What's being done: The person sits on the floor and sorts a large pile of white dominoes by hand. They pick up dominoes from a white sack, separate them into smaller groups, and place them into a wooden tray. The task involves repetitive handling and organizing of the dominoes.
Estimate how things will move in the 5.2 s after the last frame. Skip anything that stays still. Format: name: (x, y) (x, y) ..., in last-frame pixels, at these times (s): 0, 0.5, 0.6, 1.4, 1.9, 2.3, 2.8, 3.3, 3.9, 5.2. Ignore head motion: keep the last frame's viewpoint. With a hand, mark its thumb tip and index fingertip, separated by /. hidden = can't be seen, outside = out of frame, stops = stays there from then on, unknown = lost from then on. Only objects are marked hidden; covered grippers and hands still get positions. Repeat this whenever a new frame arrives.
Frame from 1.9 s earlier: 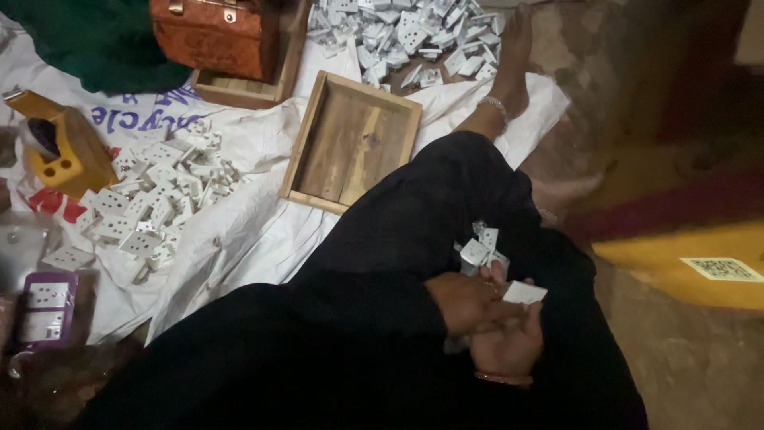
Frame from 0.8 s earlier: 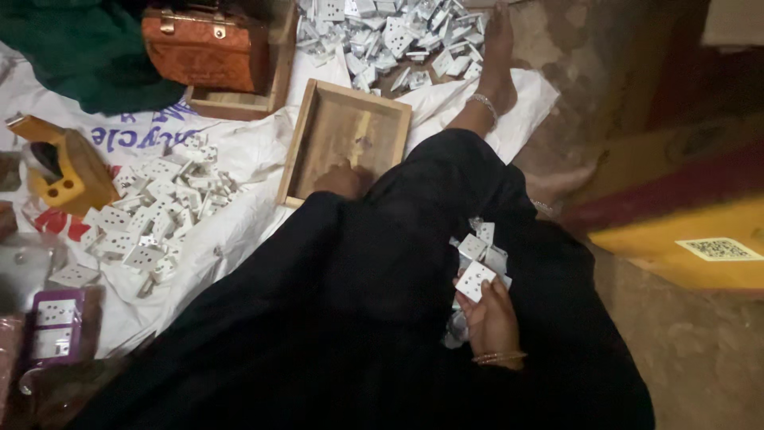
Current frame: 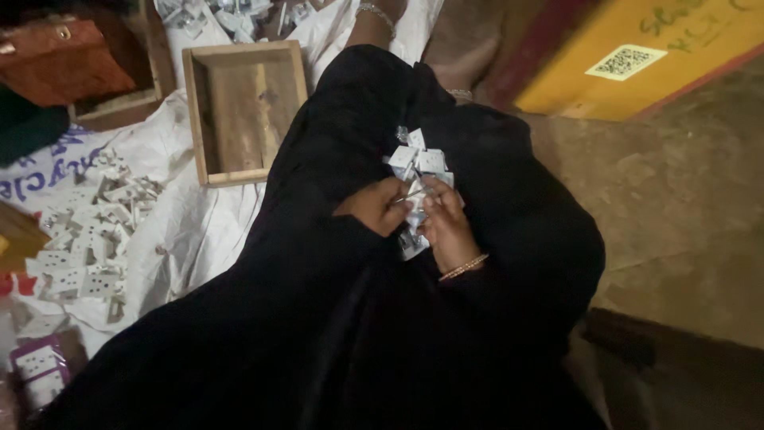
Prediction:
white domino tile: (415, 193) (414, 212) (414, 213) (422, 214) (420, 206) (419, 209) (417, 208) (413, 216) (410, 216) (426, 200)
left hand: (405, 208)/(403, 198) (412, 237)/(383, 202) (417, 238)/(386, 203) (418, 235)/(398, 236) (419, 216)/(403, 234) (425, 238)/(396, 209) (426, 234)/(395, 237) (421, 236)/(396, 226) (416, 229)/(401, 229) (421, 221)/(422, 215)
right hand: (429, 198)/(422, 182) (417, 191)/(410, 190) (417, 192)/(411, 192) (437, 181)/(410, 196) (434, 182)/(419, 186) (433, 180)/(416, 194) (429, 180)/(414, 195) (424, 191)/(402, 201) (420, 195)/(395, 213) (444, 176)/(408, 189)

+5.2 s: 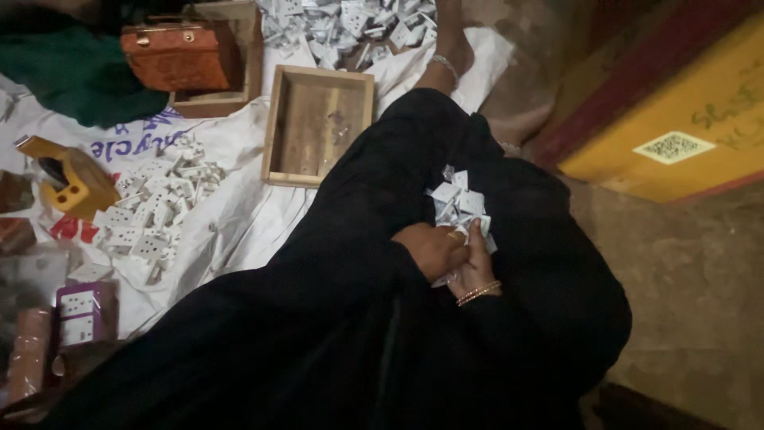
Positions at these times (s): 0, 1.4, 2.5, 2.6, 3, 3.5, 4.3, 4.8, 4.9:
white domino tile: (461, 239) (488, 232) (451, 221) (451, 221) (443, 231) (457, 230) (444, 245) hidden hidden
left hand: (454, 257)/(455, 252) (463, 257)/(481, 221) (435, 230)/(431, 222) (435, 229)/(431, 228) (423, 219)/(425, 214) (423, 227)/(421, 225) (439, 245)/(452, 227) (218, 145)/(202, 154) (174, 159)/(162, 166)
right hand: (482, 221)/(444, 226) (469, 232)/(472, 215) (453, 229)/(459, 206) (460, 228)/(461, 203) (456, 233)/(438, 218) (480, 223)/(454, 209) (439, 258)/(443, 217) (420, 289)/(404, 259) (419, 301)/(402, 273)

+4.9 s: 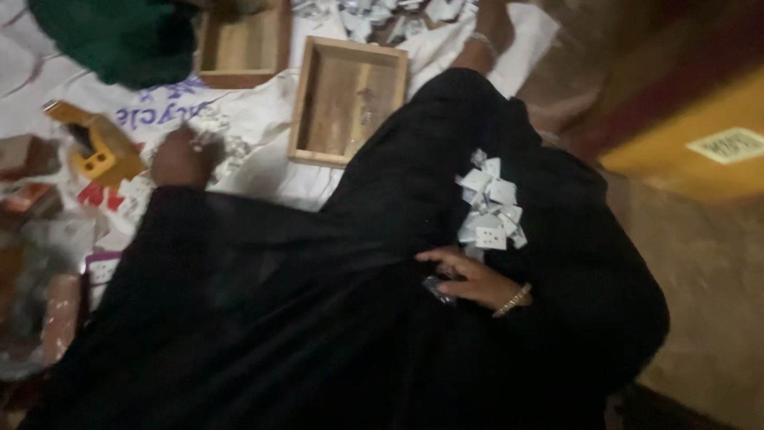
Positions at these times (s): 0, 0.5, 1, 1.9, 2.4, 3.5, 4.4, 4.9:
white domino tile: hidden hidden hidden hidden (501, 202) (483, 236) stops
left hand: (199, 131)/(186, 138) (176, 111)/(168, 102) (470, 242)/(486, 226) (493, 252)/(490, 236) (499, 200)/(503, 193) (471, 228)/(476, 220) (473, 262)/(464, 254) (479, 253)/(460, 261)
right hand: (443, 289)/(425, 260) (427, 269)/(408, 253) (471, 273)/(464, 246) (485, 279)/(478, 268) (497, 274)/(507, 254) (503, 219)/(488, 213) (523, 222)/(492, 207) (505, 220)/(488, 222)

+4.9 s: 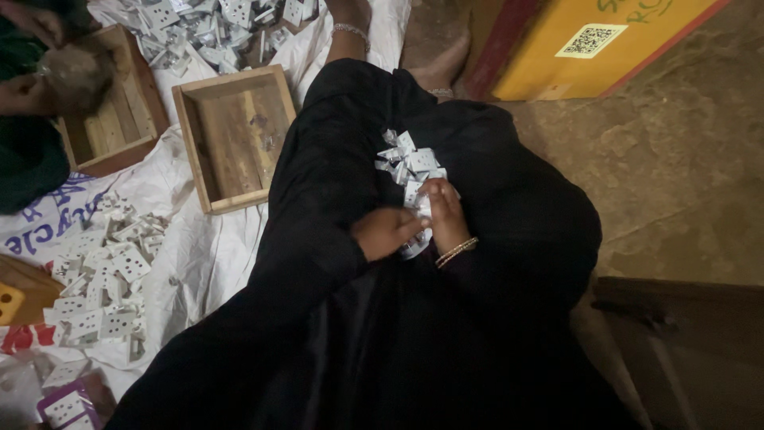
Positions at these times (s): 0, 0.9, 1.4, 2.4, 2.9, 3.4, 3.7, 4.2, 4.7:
white domino tile: (424, 208) (427, 210) (442, 205) (430, 197) (428, 199) (426, 202) (435, 202) (440, 206) (426, 210)
left hand: (424, 224)/(413, 238) (432, 236)/(404, 211) (440, 229)/(423, 228) (429, 217)/(413, 216) (430, 218)/(412, 218) (424, 218)/(412, 219) (432, 222)/(422, 226) (422, 248)/(410, 241) (413, 224)/(419, 217)
right hand: (435, 184)/(423, 191) (435, 185)/(422, 196) (437, 191)/(440, 197) (433, 177)/(425, 195) (434, 181)/(421, 194) (425, 187)/(412, 195) (444, 177)/(428, 194) (454, 177)/(429, 193) (436, 184)/(414, 195)

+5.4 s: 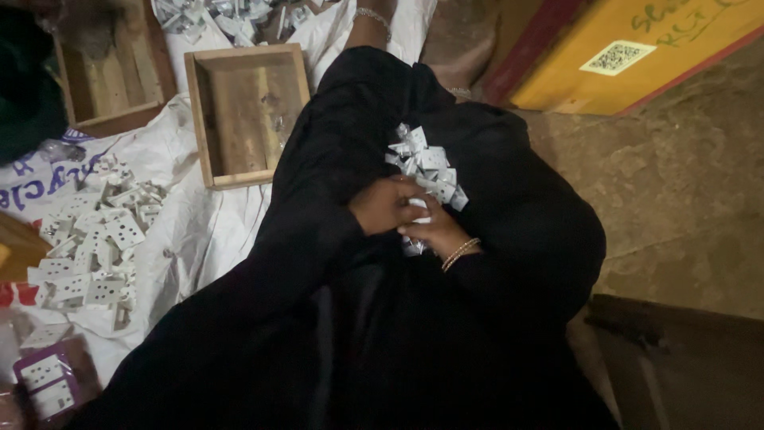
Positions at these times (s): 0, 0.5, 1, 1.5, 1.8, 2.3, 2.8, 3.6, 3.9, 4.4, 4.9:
white domino tile: (419, 210) (417, 206) (415, 210) (414, 212) (426, 204) (313, 140) hidden hidden hidden hidden hidden
white domino tile: hidden hidden hidden hidden hidden (432, 190) (427, 194) (439, 196) (432, 199) (421, 202) (420, 199)
left hand: (421, 208)/(424, 197) (411, 192)/(410, 196) (407, 189)/(404, 195) (411, 189)/(409, 196) (414, 183)/(418, 181) (308, 143)/(309, 140) (262, 152)/(243, 134) (429, 208)/(435, 201) (425, 188)/(433, 182) (259, 138)/(259, 137) (274, 157)/(257, 127)
right hand: (402, 227)/(413, 193) (408, 223)/(406, 214) (415, 220)/(415, 201) (423, 220)/(419, 192) (435, 215)/(423, 195) (427, 197)/(429, 217) (439, 185)/(431, 178) (450, 198)/(434, 181) (436, 201)/(424, 189) (432, 200)/(429, 192) (425, 190)/(424, 180)

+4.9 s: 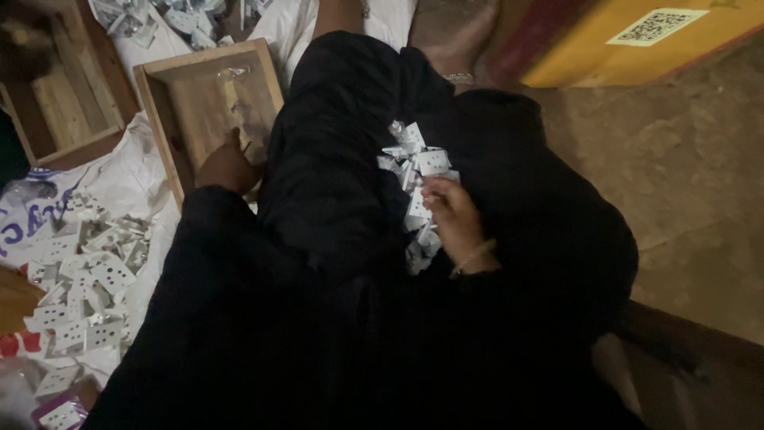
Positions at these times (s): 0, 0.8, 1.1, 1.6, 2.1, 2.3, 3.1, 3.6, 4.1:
white domino tile: (421, 203) (427, 175) (451, 197) (452, 204) (454, 207) (455, 202) (451, 194) (449, 210) (450, 206)
left hand: (259, 164)/(236, 131) (402, 171)/(412, 158) (413, 175)/(420, 168) (454, 229)/(428, 190) (450, 234)/(419, 223) (450, 228)/(419, 223) (463, 215)/(443, 240) (452, 238)/(434, 207) (450, 229)/(437, 225)
right hand: (426, 194)/(425, 180) (425, 165)/(428, 161) (462, 175)/(466, 174) (469, 177)/(452, 182) (468, 174)/(456, 181) (477, 170)/(464, 176) (471, 173)/(459, 179) (451, 174)/(444, 190) (454, 172)/(446, 185)

